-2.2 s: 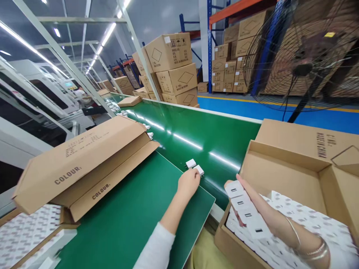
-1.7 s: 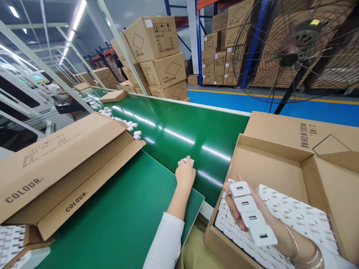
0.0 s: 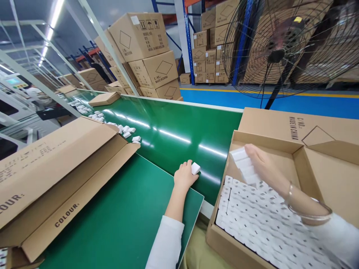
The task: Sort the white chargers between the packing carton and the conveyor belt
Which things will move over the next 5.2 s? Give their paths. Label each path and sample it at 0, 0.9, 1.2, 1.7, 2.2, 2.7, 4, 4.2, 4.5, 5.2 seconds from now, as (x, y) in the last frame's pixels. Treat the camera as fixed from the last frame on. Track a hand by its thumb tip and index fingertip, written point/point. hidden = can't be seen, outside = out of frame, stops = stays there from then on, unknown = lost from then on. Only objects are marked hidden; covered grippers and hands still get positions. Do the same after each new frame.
pair of white chargers: (195, 168) (201, 173) (201, 175) (208, 179) (210, 181) (246, 206) (290, 188) hidden hidden hidden
left hand: (196, 176)/(192, 163) (198, 179)/(199, 173) (195, 179)/(198, 171) (204, 181)/(206, 173) (205, 185)/(206, 179) (256, 222)/(257, 199) (209, 171)/(220, 176) (217, 177)/(227, 182) (219, 215)/(225, 211) (216, 236)/(222, 235)
right hand: (241, 147)/(242, 156) (252, 211)/(255, 199) (267, 237)/(267, 215) (274, 247)/(273, 228) (270, 251)/(269, 228) (274, 194)/(260, 185) (289, 163)/(298, 172) (277, 165)/(274, 167) (243, 223)/(247, 205) (234, 248)/(247, 232)

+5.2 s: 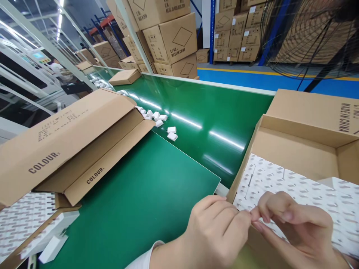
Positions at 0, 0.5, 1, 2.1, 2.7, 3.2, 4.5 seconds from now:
left hand: (245, 218)/(252, 218) (251, 231)/(255, 226) (246, 226)/(246, 224) (244, 222)/(243, 228) (242, 220)/(251, 228) (245, 226)/(251, 228) (241, 218)/(247, 229)
right hand: (262, 232)/(290, 222) (264, 238)/(292, 238) (262, 235)/(285, 248) (261, 238)/(273, 234) (262, 238)/(278, 236) (259, 234)/(274, 232) (258, 228)/(269, 230)

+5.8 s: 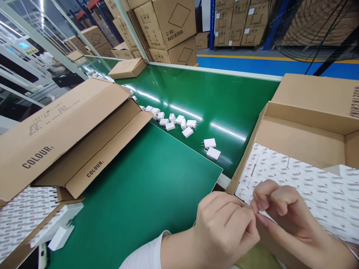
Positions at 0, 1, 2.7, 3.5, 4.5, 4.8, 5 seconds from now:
pair of white chargers: (211, 148) (220, 149) (222, 118) (354, 208) hidden hidden hidden
pair of white chargers: (190, 128) (190, 128) (217, 126) hidden hidden hidden hidden
pair of white chargers: hidden hidden hidden (301, 114) (301, 114) (276, 123) (262, 128)
left hand: (246, 211)/(258, 220) (224, 169)/(227, 162) (214, 139)/(214, 136) (306, 159)/(307, 171) unknown
right hand: (262, 216)/(279, 216) (250, 157)/(247, 155) (220, 123)/(220, 119) (317, 201)/(337, 180) (336, 154)/(337, 166) (287, 134)/(270, 137) (229, 146)/(221, 148)

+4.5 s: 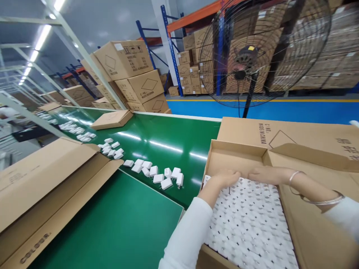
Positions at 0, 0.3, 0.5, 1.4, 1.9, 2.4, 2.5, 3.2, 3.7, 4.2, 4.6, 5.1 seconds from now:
pair of white chargers: hidden hidden (171, 184) (171, 187) (182, 212) (211, 172) (216, 163) hidden hidden hidden hidden hidden
pair of white chargers: (178, 176) (177, 176) (176, 177) (165, 184) (149, 194) (227, 157) (228, 160) hidden hidden hidden hidden hidden
pair of white chargers: hidden hidden hidden hidden hidden hidden hidden (155, 171) (159, 175) (169, 178) (179, 181) (199, 207)
pair of white chargers: hidden hidden hidden hidden (169, 181) (169, 181) (169, 181) (169, 181) (178, 182) (196, 188) (221, 198) (223, 209)
right hand: (250, 176)/(254, 186) (220, 167)/(213, 170) (188, 183)/(182, 186) (178, 184)/(179, 183) (209, 188)/(199, 196) (234, 160)/(235, 155) (225, 162)/(230, 157) (212, 170)/(208, 169) (185, 194)/(175, 190) (179, 187)/(177, 191) (215, 186)/(208, 174) (218, 195)/(205, 195)

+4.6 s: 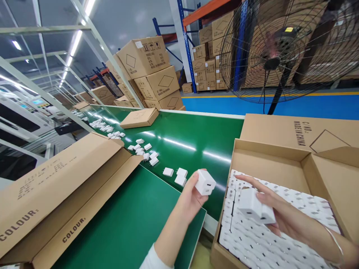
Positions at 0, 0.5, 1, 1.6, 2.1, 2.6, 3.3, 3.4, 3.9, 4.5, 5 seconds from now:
pair of white chargers: (205, 183) (232, 216) (239, 223) (276, 169) hidden hidden hidden hidden hidden hidden hidden
pair of white chargers: (256, 207) (259, 220) (270, 233) (306, 181) (282, 180) hidden hidden hidden hidden hidden hidden
small row of white chargers: hidden hidden hidden hidden hidden (186, 183) (172, 166) (172, 167) (191, 182) (207, 219) (210, 224)
white USB charger: hidden hidden hidden hidden hidden (201, 195) (206, 197) (206, 198) (221, 190) (231, 215) (232, 216)
left hand: (199, 172)/(204, 171) (224, 198)/(240, 202) (225, 202)/(245, 209) (279, 173)/(277, 165) (277, 166)/(276, 164) (179, 184)/(186, 180) (172, 171)/(170, 168) (173, 172)/(170, 170) (199, 188)/(197, 175) (212, 228)/(211, 197) (215, 234)/(214, 210)
right hand: (252, 193)/(237, 178) (253, 204)/(236, 201) (263, 210)/(244, 210) (297, 179)/(293, 173) (293, 170)/(286, 171) (197, 186)/(197, 181) (215, 205)/(209, 195) (209, 202)/(208, 198) (210, 197)/(207, 185) (218, 220)/(213, 200) (218, 220)/(217, 202)

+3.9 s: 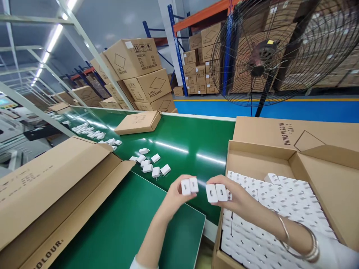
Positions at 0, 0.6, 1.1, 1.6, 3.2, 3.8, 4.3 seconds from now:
small row of white chargers: (190, 186) (211, 225) (215, 230) (214, 230) (220, 252) (246, 232) (235, 222)
white USB charger: (222, 192) (236, 218) (236, 219) (238, 223) (271, 253) outside (313, 268)
left hand: (198, 191)/(195, 178) (217, 234)/(214, 201) (220, 240)/(219, 214) (220, 240)/(210, 212) (225, 268)/(223, 231) (263, 258)/(244, 218) (253, 246)/(231, 211)
right hand: (211, 201)/(207, 188) (223, 225)/(216, 203) (221, 225)/(220, 206) (227, 230)/(218, 209) outside/(259, 263) outside/(288, 265) outside/(288, 268)

